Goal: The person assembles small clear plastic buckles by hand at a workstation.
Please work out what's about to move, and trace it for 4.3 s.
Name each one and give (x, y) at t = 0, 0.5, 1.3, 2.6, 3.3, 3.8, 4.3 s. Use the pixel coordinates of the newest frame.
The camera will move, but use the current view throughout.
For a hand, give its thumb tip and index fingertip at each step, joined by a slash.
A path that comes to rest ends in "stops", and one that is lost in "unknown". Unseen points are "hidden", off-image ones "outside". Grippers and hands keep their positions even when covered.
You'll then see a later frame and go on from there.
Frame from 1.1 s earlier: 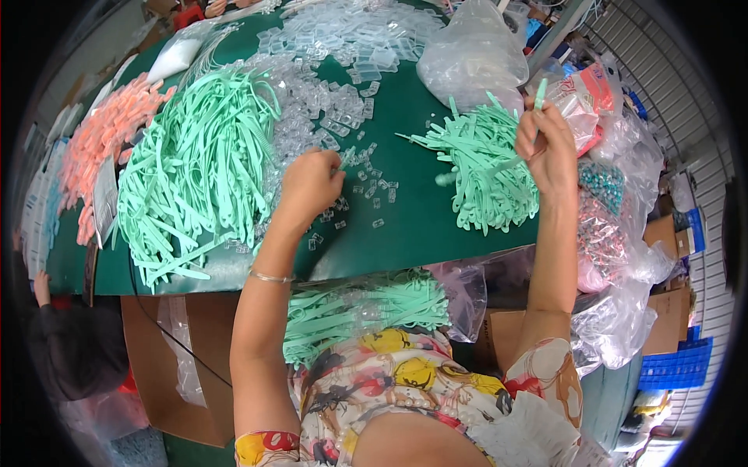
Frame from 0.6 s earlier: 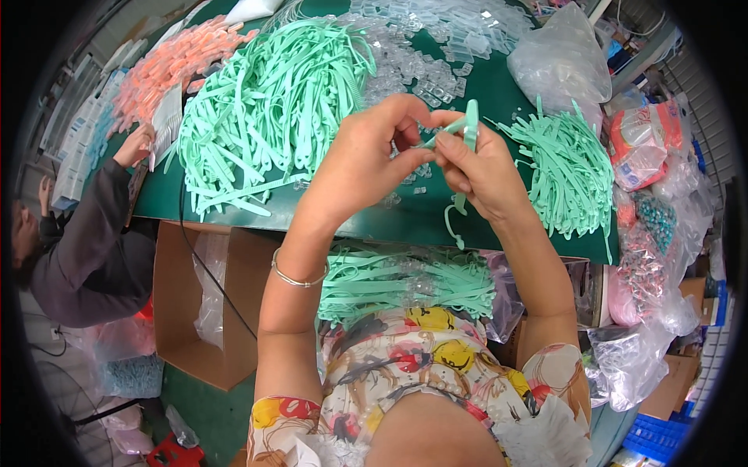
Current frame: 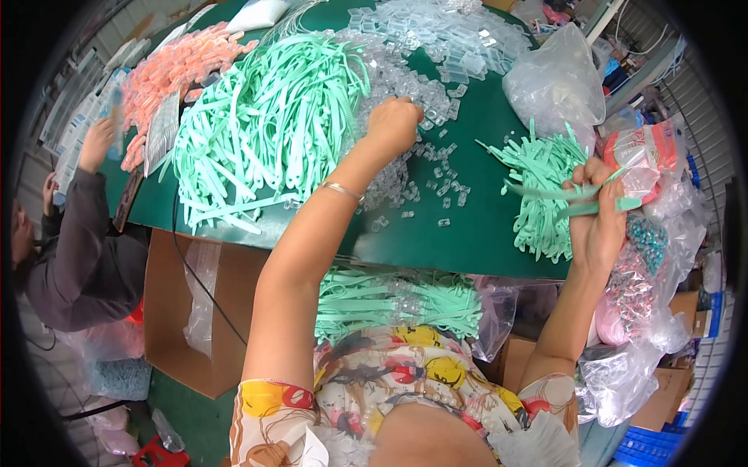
mint green strap: (579, 203) (542, 279) (453, 278) (432, 286) (430, 284) (432, 304) (422, 284)
clear plastic buckle: hidden hidden (420, 257) (404, 285) (413, 284) hidden hidden
left hand: (412, 122)/(418, 117) (427, 117)/(427, 112) (405, 250)/(416, 266) (398, 283)/(402, 284) (407, 294)/(410, 293) (413, 312)/(412, 316) (392, 276)/(403, 284)
right hand: (616, 180)/(598, 173) (568, 243)/(543, 227) (430, 278)/(435, 262) (412, 298)/(413, 279) (426, 280)/(427, 270) (422, 301)/(429, 313) (412, 291)/(415, 278)

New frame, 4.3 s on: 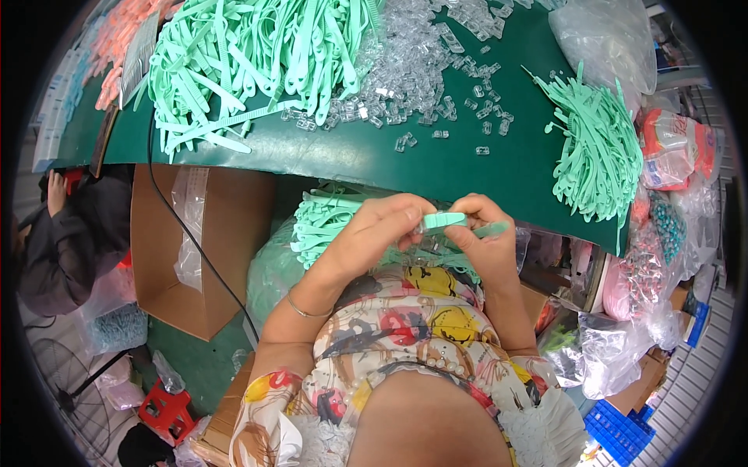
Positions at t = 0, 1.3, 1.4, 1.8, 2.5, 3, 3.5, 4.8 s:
mint green strap: (456, 224) (446, 226) (446, 226) (445, 227) (443, 222) (449, 231) (445, 235) (436, 253)
clear plastic buckle: hidden (435, 213) (433, 214) (430, 218) (438, 213) (431, 230) hidden hidden
left hand: (422, 212)/(433, 222) (421, 207)/(419, 234) (418, 207)/(417, 236) (415, 210)/(412, 239) (433, 223)/(427, 224) (429, 225)/(433, 226) (430, 232)/(426, 235) (423, 238)/(428, 258)
right hand: (441, 231)/(446, 215) (456, 216)/(441, 231) (454, 214)/(440, 229) (450, 219)/(442, 234) (451, 222)/(453, 220) (434, 242)/(441, 223) (428, 245)/(437, 223) (426, 262)/(433, 237)

